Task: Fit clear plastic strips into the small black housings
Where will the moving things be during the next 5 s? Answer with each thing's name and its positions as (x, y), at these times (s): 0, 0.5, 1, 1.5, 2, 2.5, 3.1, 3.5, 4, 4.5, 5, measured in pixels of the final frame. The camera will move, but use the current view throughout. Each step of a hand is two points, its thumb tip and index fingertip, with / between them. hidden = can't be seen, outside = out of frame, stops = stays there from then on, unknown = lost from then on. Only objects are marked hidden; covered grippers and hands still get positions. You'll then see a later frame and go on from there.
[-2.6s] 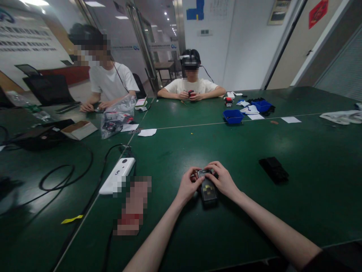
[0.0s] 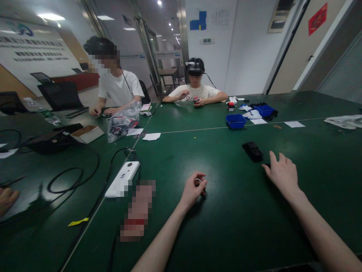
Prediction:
small black housing with copper contacts: (272, 168) (261, 159) (215, 191) (212, 193) (212, 192) (213, 195) (213, 193) (213, 194) (213, 193) (213, 193) (210, 190)
clear plastic strip: hidden hidden (282, 179) (282, 179) (247, 182) (214, 186) (212, 187) (212, 188) (213, 190) (213, 190) (210, 187)
right hand: (262, 163)/(269, 152) (259, 159)/(260, 150) (216, 176)/(209, 176) (252, 162)/(253, 157) (242, 172)/(238, 169) (210, 177)/(209, 167) (209, 181)/(210, 171) (210, 183)/(208, 174) (211, 183)/(208, 175) (211, 182)/(208, 172) (210, 180)/(206, 176)

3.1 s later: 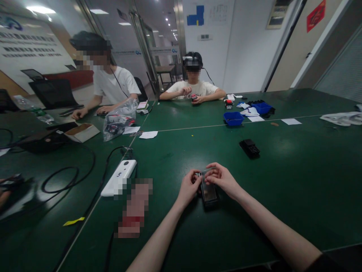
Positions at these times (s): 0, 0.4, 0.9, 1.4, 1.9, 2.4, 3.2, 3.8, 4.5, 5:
small black housing with yellow contacts: (249, 148) (249, 148) (249, 148) (249, 148) (249, 148) (249, 148) (249, 148) (249, 148) (228, 152) (202, 183)
small black housing with copper contacts: (209, 191) (210, 192) (209, 191) (209, 190) (207, 187) (211, 179) (269, 168) (271, 169) stops
left hand: (204, 177)/(202, 175) (204, 177)/(202, 175) (202, 176)/(202, 175) (208, 184)/(203, 174) (205, 181)/(201, 173) (206, 179)/(199, 169) (205, 178)/(201, 171) (205, 179)/(201, 172) (203, 177)/(202, 172) (196, 171)/(196, 169)
right hand: (206, 179)/(207, 169) (207, 180)/(205, 172) (208, 181)/(205, 173) (208, 180)/(205, 170) (208, 178)/(203, 174) (212, 181)/(209, 163) (271, 179)/(262, 164) (253, 153)/(257, 143) (229, 154)/(228, 146) (209, 176)/(203, 172)

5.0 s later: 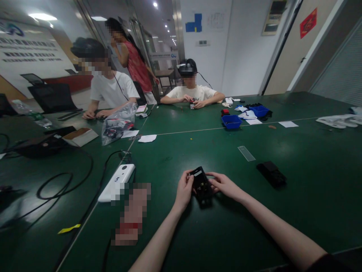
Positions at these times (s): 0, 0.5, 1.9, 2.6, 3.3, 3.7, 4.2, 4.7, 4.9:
small black housing with yellow contacts: (201, 187) (205, 193) (206, 196) (206, 194) (206, 194) (205, 193) (205, 192) (202, 187) (202, 185)
clear plastic strip: (247, 153) (244, 153) (205, 188) (206, 189) (206, 190) (205, 191) (205, 190) (202, 185) (202, 184)
left hand: (195, 175)/(195, 173) (199, 179)/(200, 177) (199, 178)/(200, 177) (200, 179)/(200, 177) (203, 181)/(201, 177) (206, 185)/(201, 176) (206, 185)/(200, 176) (203, 182)/(195, 173) (204, 182)/(196, 173)
right hand: (208, 180)/(203, 176) (233, 162)/(241, 155) (205, 178)/(209, 170) (205, 181)/(202, 174) (205, 181)/(201, 174) (204, 180)/(203, 173) (205, 180)/(203, 173) (203, 187)/(201, 171) (203, 188)/(201, 168)

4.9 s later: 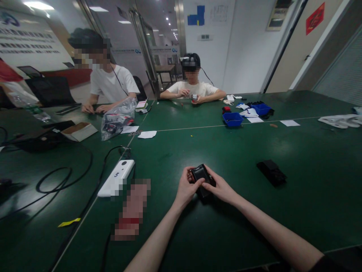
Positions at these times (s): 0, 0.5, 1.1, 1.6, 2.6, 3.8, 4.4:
small black housing with yellow contacts: (202, 182) (244, 147) (248, 148) (251, 151) stops
small black housing with copper contacts: (271, 172) (271, 172) (271, 172) (265, 167) (206, 191) (207, 194) (207, 196)
clear plastic strip: hidden hidden hidden hidden (271, 176) (222, 184) (207, 189)
left hand: (204, 179)/(195, 170) (202, 176)/(197, 169) (202, 177)/(198, 172) (202, 177)/(199, 172) (199, 175)/(199, 175) (201, 176)/(201, 177) (201, 176)/(201, 178)
right hand: (202, 185)/(201, 165) (245, 152)/(243, 142) (245, 157)/(241, 152) (263, 168)/(269, 159) (209, 178)/(204, 174) (219, 172)/(214, 167) (203, 185)/(204, 172)

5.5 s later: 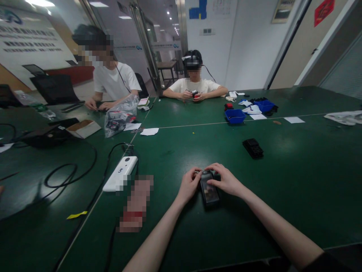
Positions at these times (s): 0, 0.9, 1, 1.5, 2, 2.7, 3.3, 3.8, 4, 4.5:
small black housing with yellow contacts: (253, 148) (253, 148) (253, 148) (253, 148) (253, 148) (253, 148) (253, 148) (250, 145) (248, 145) (222, 153)
small black housing with copper contacts: (210, 189) (209, 187) (208, 186) (208, 186) (209, 182) (264, 166) (271, 166) (274, 170) stops
right hand: (209, 182)/(204, 172) (207, 179)/(205, 169) (207, 178)/(205, 170) (208, 179)/(204, 171) (207, 180)/(205, 166) (258, 173)/(255, 158) (265, 176)/(259, 162) (249, 149)/(255, 138) (249, 150)/(253, 140) (223, 158)/(223, 148)

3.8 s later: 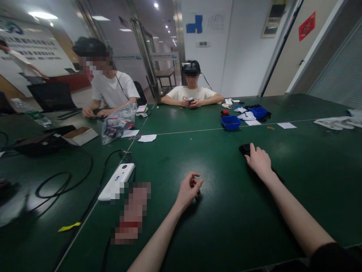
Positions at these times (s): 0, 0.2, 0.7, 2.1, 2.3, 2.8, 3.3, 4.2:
small black housing with yellow contacts: (246, 150) (245, 150) (220, 159) (204, 193) stops
clear plastic strip: hidden hidden (249, 155) (222, 162) (214, 169) (220, 178) (204, 188) (205, 191)
right hand: (245, 154)/(251, 143) (246, 155)/(249, 146) (221, 163)/(221, 154) (220, 171)/(221, 168) (216, 176)/(215, 173) (219, 174)/(213, 165) (202, 189)/(201, 174) (204, 189)/(200, 176)

